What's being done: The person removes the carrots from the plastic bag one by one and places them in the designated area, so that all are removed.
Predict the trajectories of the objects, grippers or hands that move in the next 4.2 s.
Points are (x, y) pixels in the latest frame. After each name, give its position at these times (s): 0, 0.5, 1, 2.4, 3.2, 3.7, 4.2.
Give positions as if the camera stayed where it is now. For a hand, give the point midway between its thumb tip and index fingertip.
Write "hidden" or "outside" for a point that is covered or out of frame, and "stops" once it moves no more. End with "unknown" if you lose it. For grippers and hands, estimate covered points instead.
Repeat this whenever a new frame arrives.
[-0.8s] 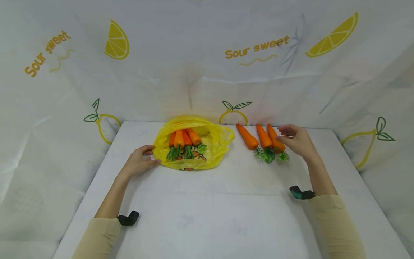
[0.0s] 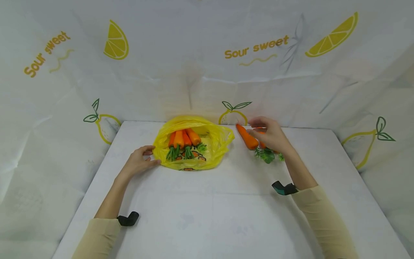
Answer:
right hand: (253, 128) (231, 129) (214, 133) (198, 139) (199, 141) (201, 142) (209, 142)

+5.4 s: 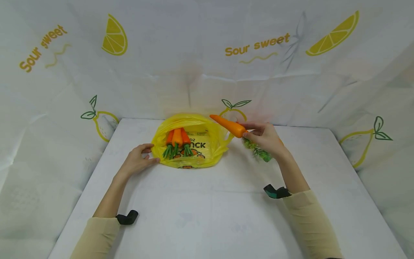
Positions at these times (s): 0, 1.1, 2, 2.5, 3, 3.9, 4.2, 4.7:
orange carrot with light green leaves: (230, 127) (243, 135) (240, 141) stops
right hand: (247, 131) (257, 138) (254, 146) (254, 147) (254, 144) (241, 134) (231, 131) (208, 135)

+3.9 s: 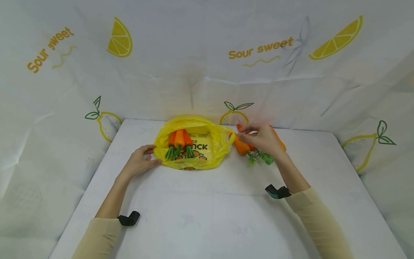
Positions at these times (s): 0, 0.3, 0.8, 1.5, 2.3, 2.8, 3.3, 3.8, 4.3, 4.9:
orange carrot with broad green leaves: (180, 138) (180, 138) (180, 138) (180, 138) (185, 141) (183, 142) (181, 142) (180, 143) (181, 143) (192, 141)
red-orange carrot with dark green stalks: (188, 138) (188, 138) (188, 138) (188, 138) (188, 138) (189, 131) (199, 135) stops
right hand: (244, 136) (233, 134) (211, 137) (189, 138) (187, 143) (185, 145) (182, 149) (180, 148) (182, 149) (194, 146)

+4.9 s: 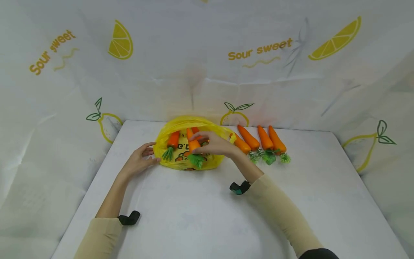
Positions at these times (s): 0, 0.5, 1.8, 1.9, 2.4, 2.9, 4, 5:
orange carrot with broad green leaves: (193, 142) (210, 141) (247, 159) (246, 160) (243, 165) stops
right hand: (195, 147) (214, 147) (252, 163) (251, 165) (248, 172) (247, 173) (251, 171) (241, 148)

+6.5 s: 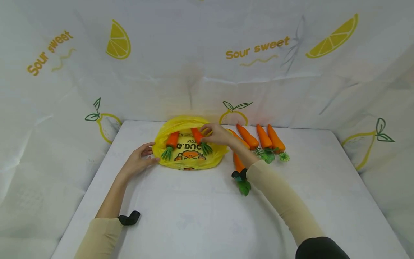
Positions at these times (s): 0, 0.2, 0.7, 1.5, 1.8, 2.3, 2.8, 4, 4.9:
red-orange carrot with dark green stalks: (198, 136) (198, 136) (198, 137) (196, 136) (197, 137) (203, 136) (219, 131) (275, 125) (288, 136)
right hand: (204, 137) (202, 137) (201, 138) (203, 137) (205, 136) (214, 136) (232, 133) (289, 127) (300, 136)

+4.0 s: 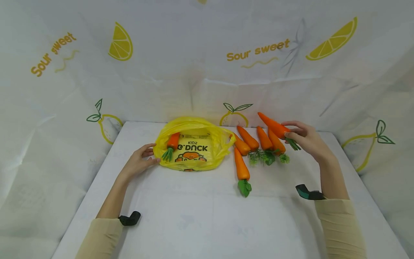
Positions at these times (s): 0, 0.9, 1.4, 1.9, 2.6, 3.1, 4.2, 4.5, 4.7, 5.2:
red-orange carrot with dark green stalks: (275, 127) (288, 138) stops
right hand: (289, 128) (300, 138) (298, 143) (297, 145) (298, 146) (300, 139) (241, 125) (217, 130) (207, 132) (184, 143)

